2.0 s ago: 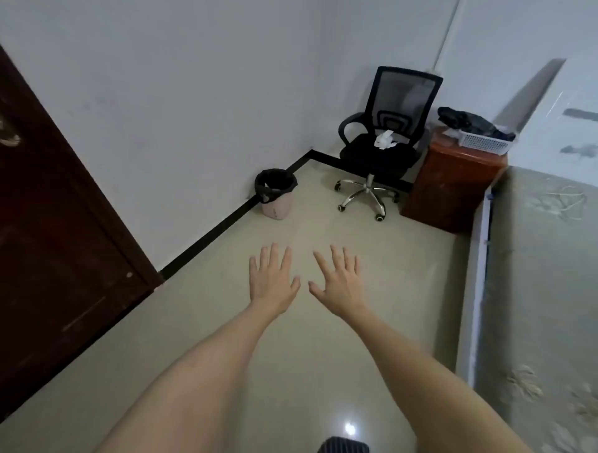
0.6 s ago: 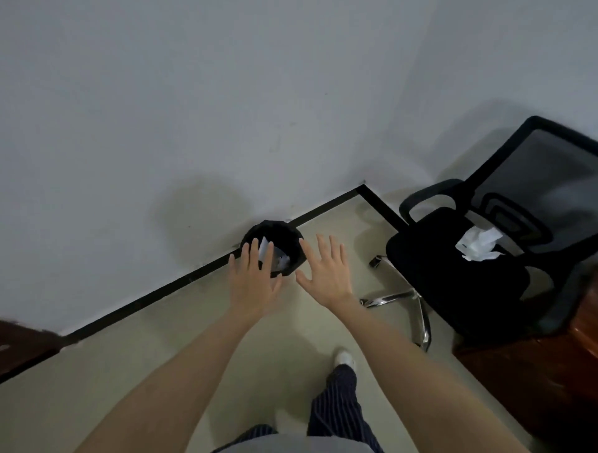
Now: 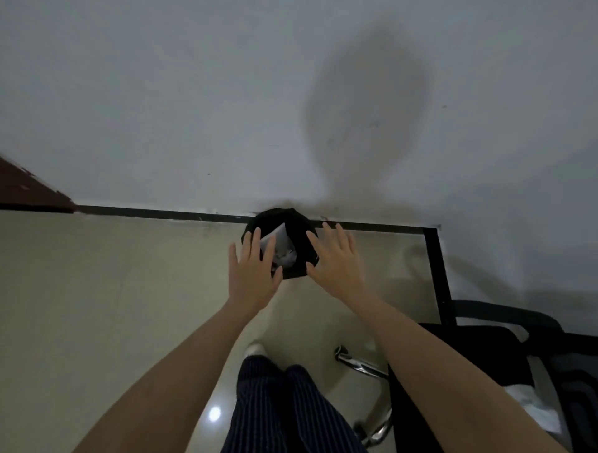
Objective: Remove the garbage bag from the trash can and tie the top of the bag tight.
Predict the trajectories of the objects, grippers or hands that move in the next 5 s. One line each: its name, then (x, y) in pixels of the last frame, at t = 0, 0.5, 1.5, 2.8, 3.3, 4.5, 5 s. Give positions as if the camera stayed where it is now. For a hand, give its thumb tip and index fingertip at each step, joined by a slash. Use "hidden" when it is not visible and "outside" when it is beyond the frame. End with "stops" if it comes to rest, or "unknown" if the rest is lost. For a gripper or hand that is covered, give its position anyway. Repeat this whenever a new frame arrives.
left hand: (279, 270)/(268, 239) (271, 246)/(267, 228) (237, 243)/(238, 244) (287, 204)/(286, 194) (285, 208)/(291, 203) (285, 222)/(286, 218) (279, 223)/(279, 217)
right hand: (308, 264)/(312, 234) (297, 252)/(296, 238) (322, 248)/(320, 249) (289, 199)/(288, 190) (287, 205)/(287, 193) (286, 224)/(283, 224) (289, 220)/(288, 220)

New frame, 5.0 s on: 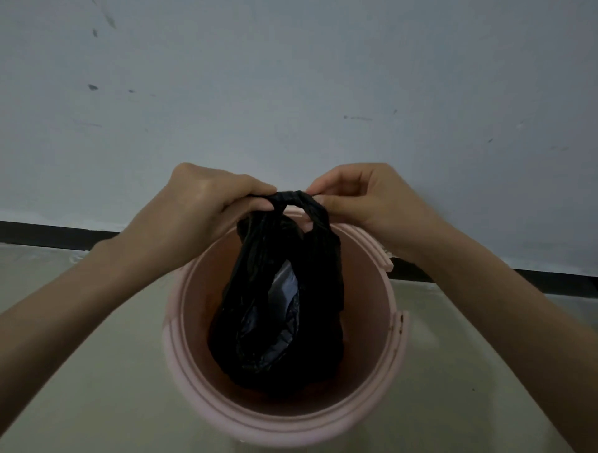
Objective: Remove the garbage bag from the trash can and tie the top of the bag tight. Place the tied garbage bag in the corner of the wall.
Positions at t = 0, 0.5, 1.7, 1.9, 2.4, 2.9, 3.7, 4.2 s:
filled black garbage bag: (278, 308) (275, 319) (288, 387) (294, 389) (297, 358) (277, 273) hidden hidden
left hand: (273, 206)/(274, 193) (181, 253)/(191, 256) (242, 214)/(236, 204) (318, 218)/(301, 190) (304, 199)/(311, 193) (287, 98)/(298, 73) unknown
right hand: (309, 203)/(307, 199) (379, 238)/(375, 235) (374, 209)/(378, 201) (303, 205)/(306, 184) (326, 218)/(325, 179) (267, 151)/(256, 131) unknown

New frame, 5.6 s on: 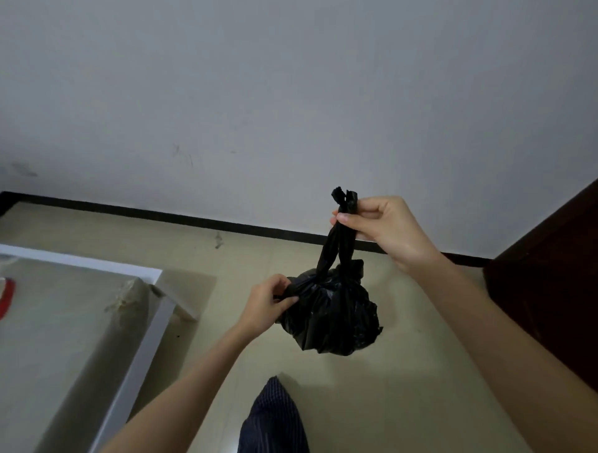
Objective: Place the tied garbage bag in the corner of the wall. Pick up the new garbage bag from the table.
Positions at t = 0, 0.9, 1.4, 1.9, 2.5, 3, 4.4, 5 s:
filled black garbage bag: (330, 308) (317, 222) (312, 233) (315, 204) hidden hidden hidden hidden
left hand: (295, 298)/(291, 293) (302, 233)/(303, 231) (300, 232)/(298, 230) (307, 232)/(307, 216) (387, 219)/(423, 198) outside unknown
right hand: (338, 216)/(331, 211) (318, 194)/(317, 195) (320, 211)/(322, 210) (326, 217)/(330, 205) (383, 227)/(424, 217) outside unknown

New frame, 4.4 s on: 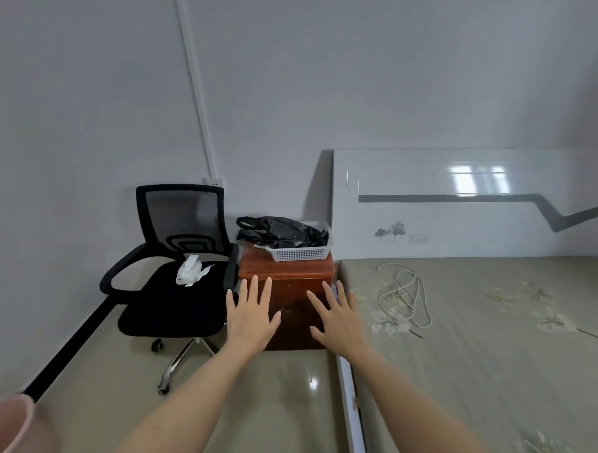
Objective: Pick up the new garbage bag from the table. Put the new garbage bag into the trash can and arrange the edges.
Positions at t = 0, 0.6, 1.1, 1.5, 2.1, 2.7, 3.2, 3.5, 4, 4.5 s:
empty black garbage bag: (283, 233) (283, 233) (286, 248) (284, 249) (240, 215) (126, 272) (6, 329) outside outside outside
left hand: (280, 307)/(267, 274) (265, 227)/(254, 214) (241, 227)/(228, 232) (248, 223)/(247, 225) (190, 194)/(189, 192) (4, 263)/(4, 259) outside outside outside outside
right hand: (309, 340)/(311, 300) (275, 231)/(270, 215) (257, 218)/(250, 209) (251, 222)/(254, 224) (202, 189)/(201, 187) (37, 229)/outside outside outside outside outside

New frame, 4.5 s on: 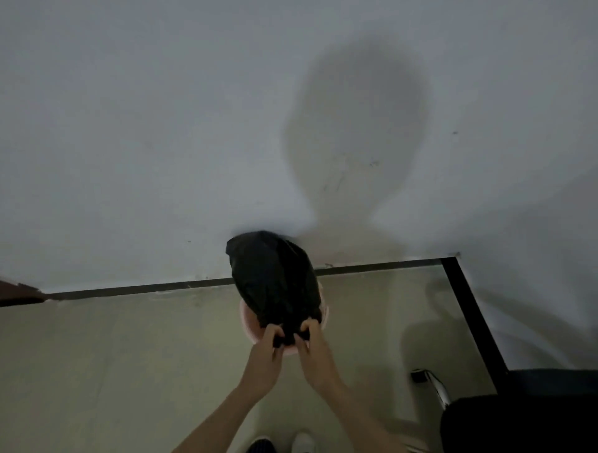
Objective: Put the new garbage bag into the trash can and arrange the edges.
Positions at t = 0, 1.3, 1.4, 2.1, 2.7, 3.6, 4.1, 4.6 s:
empty black garbage bag: (276, 280) (294, 315) (288, 312) (281, 324) (283, 306) (284, 321) (283, 331) (285, 342)
left hand: (281, 343)/(291, 337) (256, 332)/(258, 329) (244, 339)/(245, 336) (277, 308)/(278, 305) (267, 260)/(267, 259) (217, 301)/(226, 290) (270, 335)/(265, 322) (249, 353)/(254, 348)
right hand: (296, 336)/(298, 336) (302, 334)/(307, 339) (288, 324)/(293, 328) (288, 315)/(286, 306) (304, 260)/(307, 257) (345, 297)/(348, 289) (299, 312)/(291, 310) (321, 350)/(318, 348)

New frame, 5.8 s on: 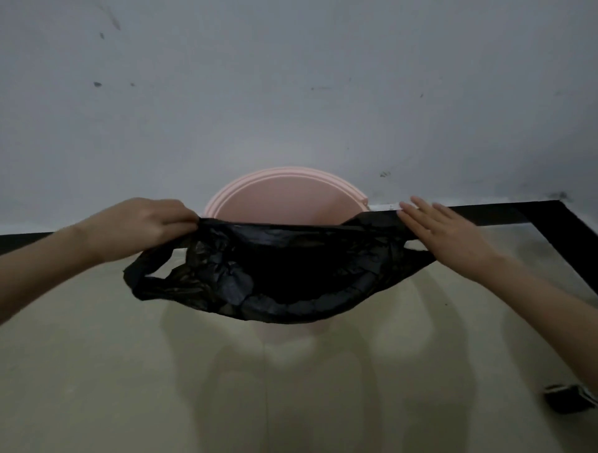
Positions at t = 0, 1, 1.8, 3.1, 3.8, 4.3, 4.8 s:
empty black garbage bag: (285, 271) (293, 264) (295, 249) (294, 251) (295, 249) (291, 246) (292, 239)
left hand: (185, 231)/(200, 221) (293, 213)/(309, 212) (276, 161)/(287, 159) (168, 227)/(176, 217) (264, 161)/(269, 156) (282, 162)/(286, 162) (265, 147)/(270, 153)
right hand: (437, 229)/(406, 209) (372, 215)/(360, 213) (390, 191)/(369, 187) (225, 181)/(221, 177) (318, 164)/(312, 160) (321, 171)/(324, 169) (335, 157)/(327, 161)

